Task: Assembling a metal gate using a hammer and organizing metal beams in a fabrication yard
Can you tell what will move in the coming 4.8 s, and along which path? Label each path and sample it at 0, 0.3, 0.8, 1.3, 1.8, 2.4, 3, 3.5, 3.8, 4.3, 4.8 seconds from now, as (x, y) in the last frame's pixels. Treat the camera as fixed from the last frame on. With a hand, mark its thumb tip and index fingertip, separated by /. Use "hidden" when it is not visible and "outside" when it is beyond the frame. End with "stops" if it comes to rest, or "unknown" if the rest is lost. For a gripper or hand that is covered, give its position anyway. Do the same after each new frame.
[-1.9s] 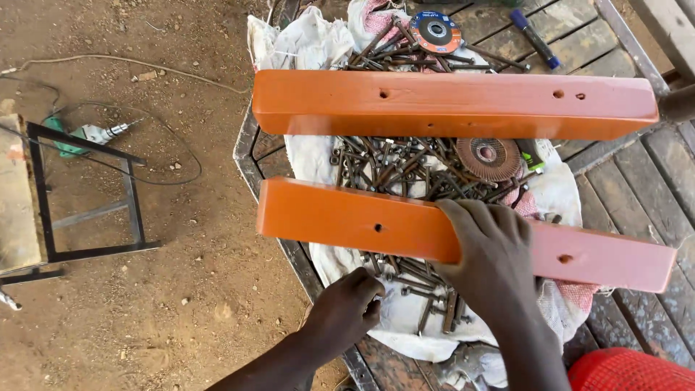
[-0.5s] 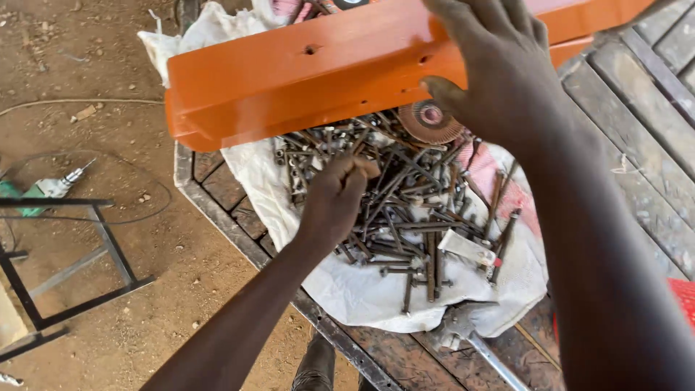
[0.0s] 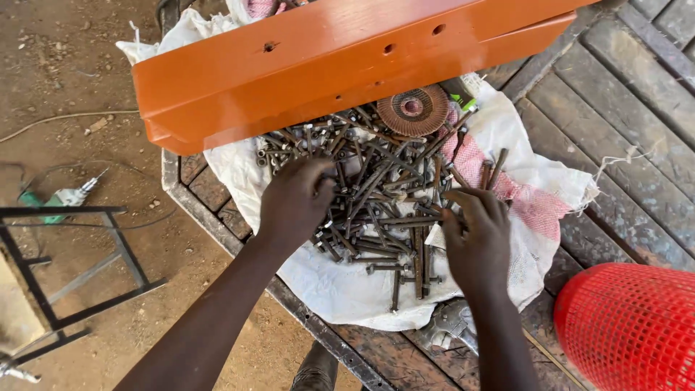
left hand: (330, 184)/(336, 168) (354, 213)/(359, 193) (363, 273)/(362, 264) (362, 186)/(372, 173) (356, 182)/(347, 179) outside outside outside outside outside outside
right hand: (445, 210)/(446, 194) (415, 206)/(405, 193) (360, 221)/(341, 214) (414, 235)/(413, 217) (441, 364)/(439, 354) outside outside outside outside outside outside

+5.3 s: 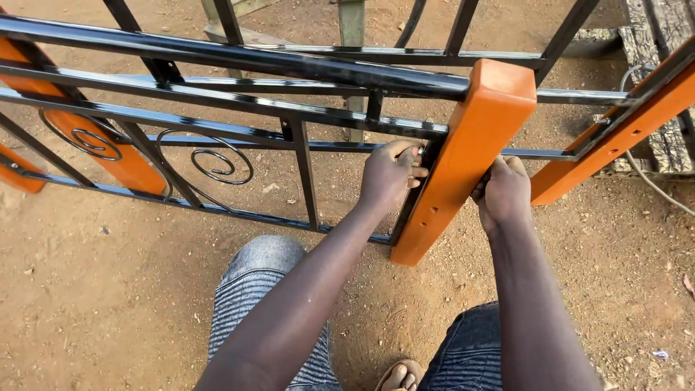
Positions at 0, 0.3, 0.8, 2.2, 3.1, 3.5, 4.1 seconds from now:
left hand: (412, 151)/(420, 145) (412, 151)/(417, 148) (417, 150)/(420, 146) (422, 156)/(422, 153) (421, 147)/(422, 153) (422, 155)/(423, 148) (425, 158)/(427, 152)
right hand: (492, 155)/(490, 160) (492, 154)/(489, 159) (488, 149)/(484, 157) (485, 146)/(478, 156) (491, 142)/(482, 152) (494, 144)/(487, 157) (491, 161)/(483, 144)

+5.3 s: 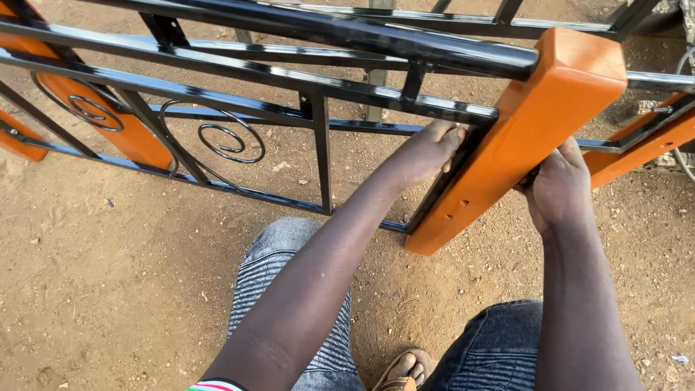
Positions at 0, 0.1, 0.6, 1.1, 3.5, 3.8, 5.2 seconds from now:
left hand: (459, 132)/(460, 142) (459, 133)/(462, 133) (464, 122)/(461, 136) (469, 125)/(467, 131) outside unknown
right hand: (541, 136)/(547, 134) (529, 142)/(534, 139) (471, 190)/(472, 187) (480, 221)/(481, 215) unknown

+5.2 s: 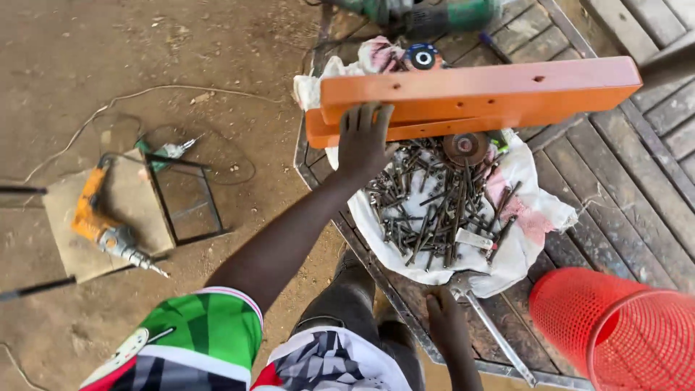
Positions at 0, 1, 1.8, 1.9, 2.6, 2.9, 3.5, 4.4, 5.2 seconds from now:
orange wooden post with drilled holes: (478, 92) (481, 54) (435, 49) stops
orange wooden post with drilled holes: (443, 124) (443, 124) (443, 124) (442, 118) (435, 17) (440, 13) (437, 13) (412, 15) (412, 15)
brown abrasive flap disc: (465, 146) (465, 146) (465, 146) (465, 146) (465, 146) (465, 146) (465, 146) (480, 193) (415, 141)
left hand: (397, 145)/(389, 112) (439, 74)/(455, 27) (442, 109)/(430, 66) (416, 141)/(418, 90) (406, 43)/outside (413, 35)/outside (403, 29)/outside (472, 203)/(473, 198) (395, 134)/(406, 129)
right hand: (432, 300)/(425, 300) (433, 277)/(428, 281) (442, 266)/(435, 270) (445, 264)/(438, 267) (441, 276)/(435, 280) (443, 282)/(438, 288) (444, 260)/(438, 265) (434, 266)/(428, 266) (434, 285)/(429, 284)

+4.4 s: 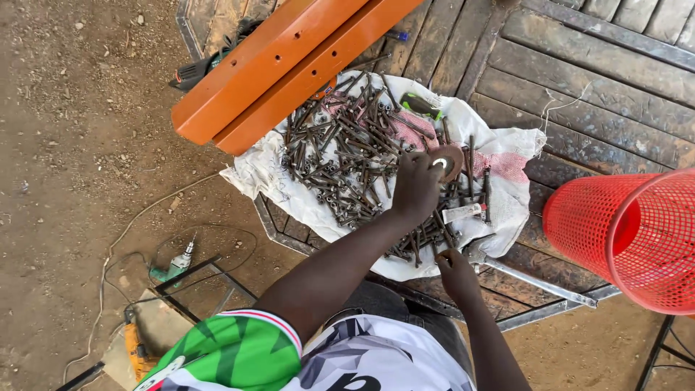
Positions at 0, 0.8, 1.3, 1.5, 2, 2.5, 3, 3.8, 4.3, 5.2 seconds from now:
brown abrasive flap disc: (443, 164) (357, 157) (322, 131) (322, 131) (322, 131) (322, 131) (322, 131) (322, 131) (322, 131) hidden
left hand: (439, 184)/(436, 180) (332, 170)/(338, 159) (341, 204)/(334, 201) (372, 217)/(366, 215) (364, 232)/(364, 227) (374, 202)/(373, 196) (413, 242)/(430, 226) (388, 218)/(394, 204) outside/(556, 383) outside
right hand: (440, 258)/(436, 258) (450, 273)/(447, 271) (450, 283)/(447, 280) (445, 280)/(443, 279) (447, 277)/(446, 275) (447, 279)/(446, 278) (453, 290)/(449, 287) (464, 303)/(461, 301) outside/(576, 385) outside

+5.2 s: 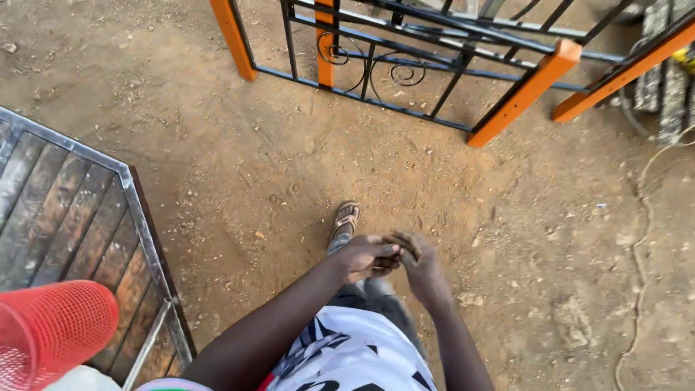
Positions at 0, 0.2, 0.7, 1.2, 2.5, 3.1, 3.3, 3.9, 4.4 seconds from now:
left hand: (400, 246)/(400, 246) (432, 223)/(429, 223) (524, 168)/(520, 170) (521, 144)/(514, 145) (447, 144)/(449, 149) (464, 111)/(465, 112) (468, 115)/(468, 115) (474, 121)/(475, 121) (473, 122)/(474, 122)
right hand: (400, 251)/(392, 229) (436, 223)/(431, 204) (537, 181)/(527, 173) (597, 124)/(587, 122) (450, 160)/(446, 163) (505, 136)/(503, 134) (501, 130)/(497, 131) (502, 137)/(498, 136) (507, 140)/(503, 142)

